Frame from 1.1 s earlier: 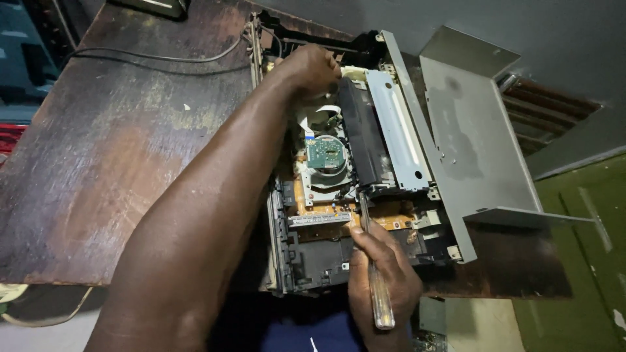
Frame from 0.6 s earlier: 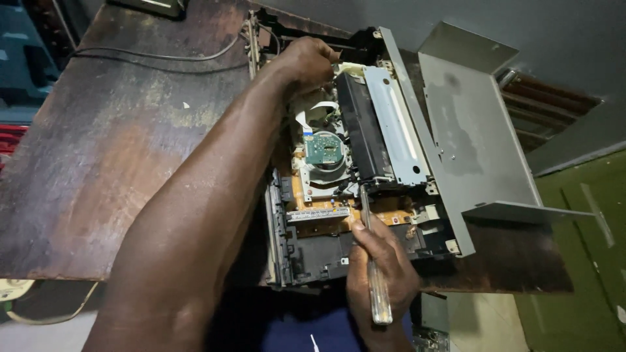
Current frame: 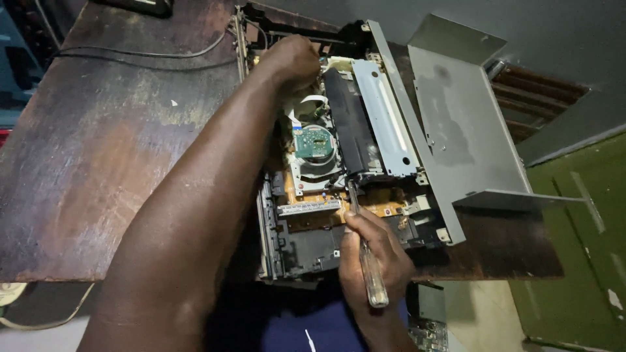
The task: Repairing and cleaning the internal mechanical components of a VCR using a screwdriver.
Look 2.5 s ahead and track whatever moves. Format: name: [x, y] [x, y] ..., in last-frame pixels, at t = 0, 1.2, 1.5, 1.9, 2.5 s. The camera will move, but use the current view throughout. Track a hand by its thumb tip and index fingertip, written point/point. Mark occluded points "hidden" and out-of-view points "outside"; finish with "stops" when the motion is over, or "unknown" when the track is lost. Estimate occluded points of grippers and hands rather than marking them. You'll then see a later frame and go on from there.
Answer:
clear-handled screwdriver: [367, 254] [480, 199] [443, 214] [424, 226] [425, 235]
open VCR chassis: [345, 152] [355, 156] [338, 144] [339, 135] [332, 136]
left hand: [310, 67]/[316, 81] [342, 130]/[335, 111] [325, 125]/[327, 93] [324, 103]/[319, 85] [328, 93]/[314, 63]
right hand: [351, 229]/[351, 215] [467, 188]/[457, 173] [427, 199]/[408, 188] [414, 211]/[402, 192] [413, 216]/[401, 198]

